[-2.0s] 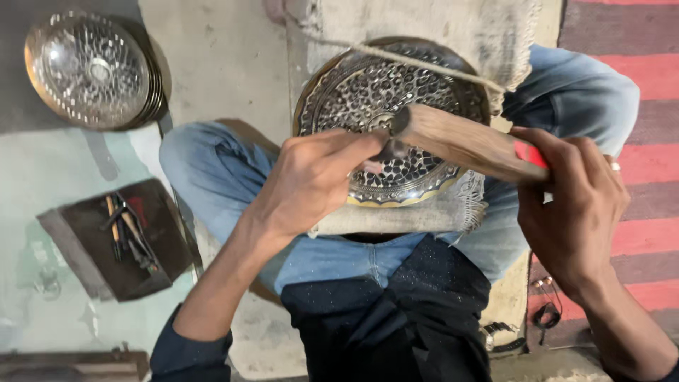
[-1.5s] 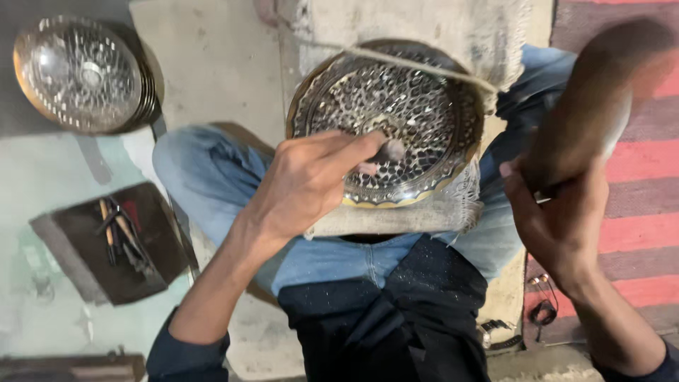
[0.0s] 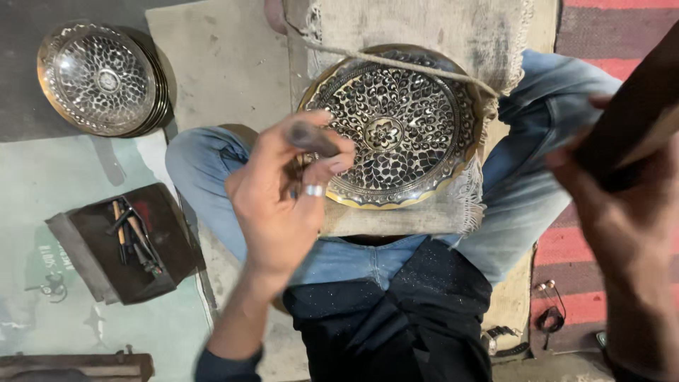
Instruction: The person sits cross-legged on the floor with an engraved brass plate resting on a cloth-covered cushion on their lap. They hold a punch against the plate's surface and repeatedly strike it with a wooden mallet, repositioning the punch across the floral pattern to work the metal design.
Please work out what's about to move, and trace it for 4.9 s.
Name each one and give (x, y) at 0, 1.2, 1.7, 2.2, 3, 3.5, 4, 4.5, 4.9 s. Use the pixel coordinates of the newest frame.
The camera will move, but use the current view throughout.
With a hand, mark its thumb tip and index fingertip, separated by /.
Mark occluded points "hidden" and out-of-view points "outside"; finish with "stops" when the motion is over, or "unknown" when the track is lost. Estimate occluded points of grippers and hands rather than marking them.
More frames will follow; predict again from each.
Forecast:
metal punch: (313, 139) (327, 161) (329, 172) (330, 161) (332, 164) (336, 162) (327, 164) (401, 162) (409, 163)
wooden mallet with red tape: (634, 106) (465, 95) (436, 126) (430, 112) (424, 122) (424, 125) (648, 60) (646, 83) (525, 141)
left hand: (338, 151)/(327, 119) (332, 169)/(327, 147) (329, 176)/(332, 155) (326, 175)/(326, 149) (329, 181)/(330, 159) (329, 183)/(329, 153) (341, 166)/(332, 133) (377, 173)/(408, 151) (370, 174)/(403, 147)
right hand: (559, 161)/(582, 149) (558, 94)/(543, 29) (546, 93)/(504, 53) (530, 112)/(502, 74) (526, 107)/(501, 62) (518, 112)/(505, 68) (562, 120)/(585, 97) (580, 151)/(621, 121) (572, 152)/(586, 107)

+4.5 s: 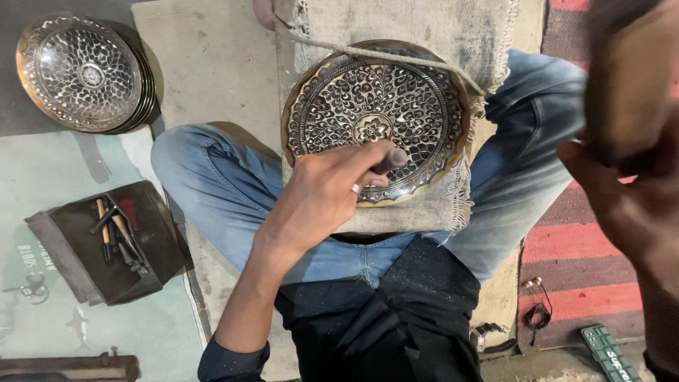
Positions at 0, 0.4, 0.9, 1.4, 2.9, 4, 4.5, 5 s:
wooden mallet with red tape: (628, 85) (512, 141) (562, 120) (512, 148) (615, 116) (578, 117) (503, 148) (474, 153)
right hand: (566, 151)/(604, 121) (558, 151)/(571, 107) (530, 164)/(536, 136) (516, 171)/(538, 148) (528, 169)/(563, 130) (521, 156)/(525, 142) (511, 155)/(525, 137) (517, 166)/(521, 142)

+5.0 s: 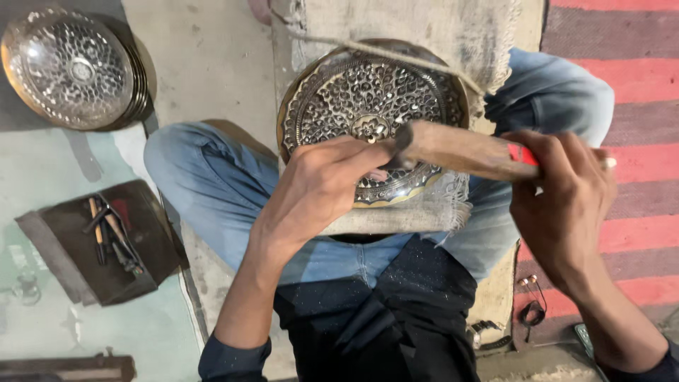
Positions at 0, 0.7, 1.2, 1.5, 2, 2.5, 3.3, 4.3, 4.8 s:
metal punch: (397, 161) (396, 158) (401, 154) (396, 156) (403, 156) (401, 157) (405, 159) (407, 148) (419, 163)
wooden mallet with red tape: (472, 152) (484, 146) (547, 135) (482, 147) (595, 113) (497, 149) (517, 141) (616, 232) (584, 174)
left hand: (358, 159)/(389, 151) (364, 157)/(395, 139) (362, 156)/(395, 136) (363, 153)/(395, 134) (359, 157)/(395, 138) (358, 154)/(398, 137) (363, 148)/(399, 139) (383, 146)/(421, 133) (387, 162)/(418, 148)
right hand: (515, 165)/(519, 141) (534, 152)/(540, 127) (535, 159)/(573, 124) (534, 155)/(542, 121) (513, 159)/(525, 138) (510, 158)/(530, 127) (521, 165)/(552, 144) (522, 208)/(547, 191) (521, 175)/(551, 165)

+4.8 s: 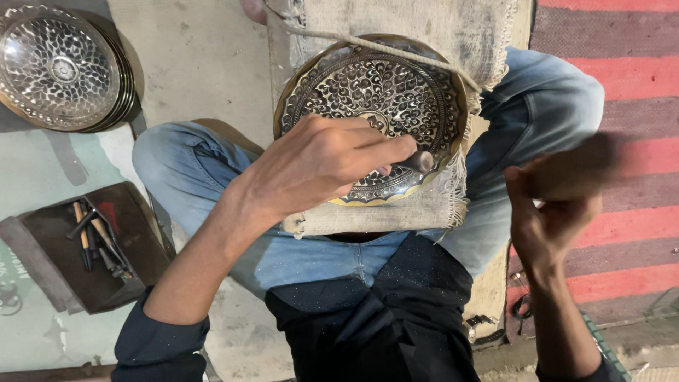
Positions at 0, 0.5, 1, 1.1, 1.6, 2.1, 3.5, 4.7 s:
metal punch: (415, 161) (414, 160) (416, 163) (414, 163) (417, 163) (420, 153) (429, 164) (428, 160)
wooden mallet with red tape: (573, 170) (479, 165) (563, 172) (482, 163) (602, 169) (598, 148) (581, 164) (517, 170)
left hand: (382, 161)/(414, 146) (379, 159)/(407, 147) (373, 148)/(413, 143) (377, 155)/(402, 153) (375, 145)/(413, 147) (378, 149)/(419, 141) (379, 137)/(429, 145) (383, 137)/(429, 145)
right hand: (512, 171)/(541, 162) (506, 166)/(521, 162) (508, 167)/(530, 161) (508, 163)/(523, 160) (511, 168)/(522, 172) (499, 177)/(519, 175) (512, 166)/(525, 170) (495, 155)/(514, 156)

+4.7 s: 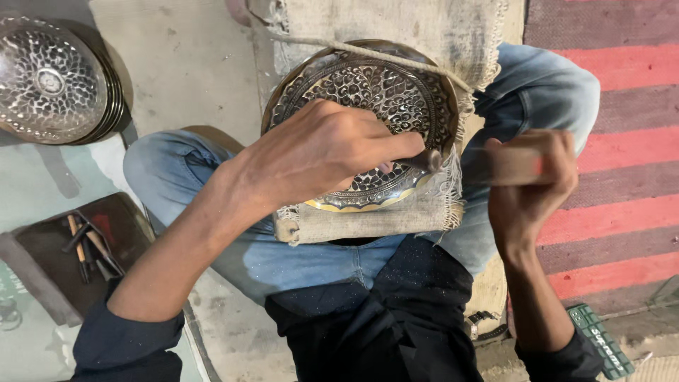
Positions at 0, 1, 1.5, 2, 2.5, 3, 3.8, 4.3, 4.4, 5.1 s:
metal punch: (423, 160) (426, 161) (428, 160) (425, 168) (426, 168) (425, 168) (434, 170) (434, 169) (432, 169) (362, 166)
wooden mallet with red tape: (515, 166) (585, 156) (599, 173) (594, 180) (553, 168) (505, 167) (577, 172) (503, 168) (517, 158) (616, 85)
left hand: (377, 138)/(424, 145) (384, 146)/(428, 147) (378, 135)/(425, 142) (368, 145)/(424, 149) (375, 144)/(424, 149) (372, 142)/(426, 143) (387, 149)/(432, 152) (383, 140)/(422, 148) (383, 142)/(437, 146) (352, 161)/(355, 149)
right hand: (492, 150)/(511, 152) (493, 154)/(520, 159) (501, 146)/(535, 152) (499, 146)/(529, 153) (491, 134)/(515, 144) (497, 145)/(511, 148) (478, 166)/(504, 171) (500, 158)/(511, 158) (506, 161)/(519, 162) (567, 106)/(611, 60)

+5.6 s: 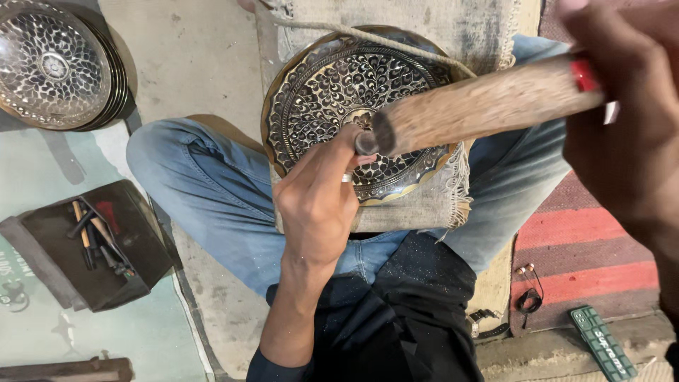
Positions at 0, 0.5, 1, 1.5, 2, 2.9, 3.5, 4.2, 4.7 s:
metal punch: (364, 144) (359, 146) (362, 144) (369, 145) (366, 146) (391, 137) (372, 135) (342, 156) hidden
wooden mallet with red tape: (488, 103) (466, 114) (464, 107) (584, 65) (473, 120) (614, 78) (488, 111) (522, 77) (462, 95)
left hand: (338, 168)/(350, 124) (341, 164)/(352, 128) (344, 161)/(354, 125) (339, 165)/(355, 131) (342, 164)/(358, 132) (352, 137)/(384, 111) (357, 132)/(372, 112) (339, 171)/(343, 143) (336, 183)/(338, 144)
right hand: (590, 84)/(585, 28) (562, 97)/(541, 55) (542, 87)/(534, 61) (525, 93)/(519, 87) (547, 106)/(527, 79) (551, 124)/(593, 89) (547, 124)/(562, 79) (576, 117)/(580, 86) (547, 67)/(499, 27)

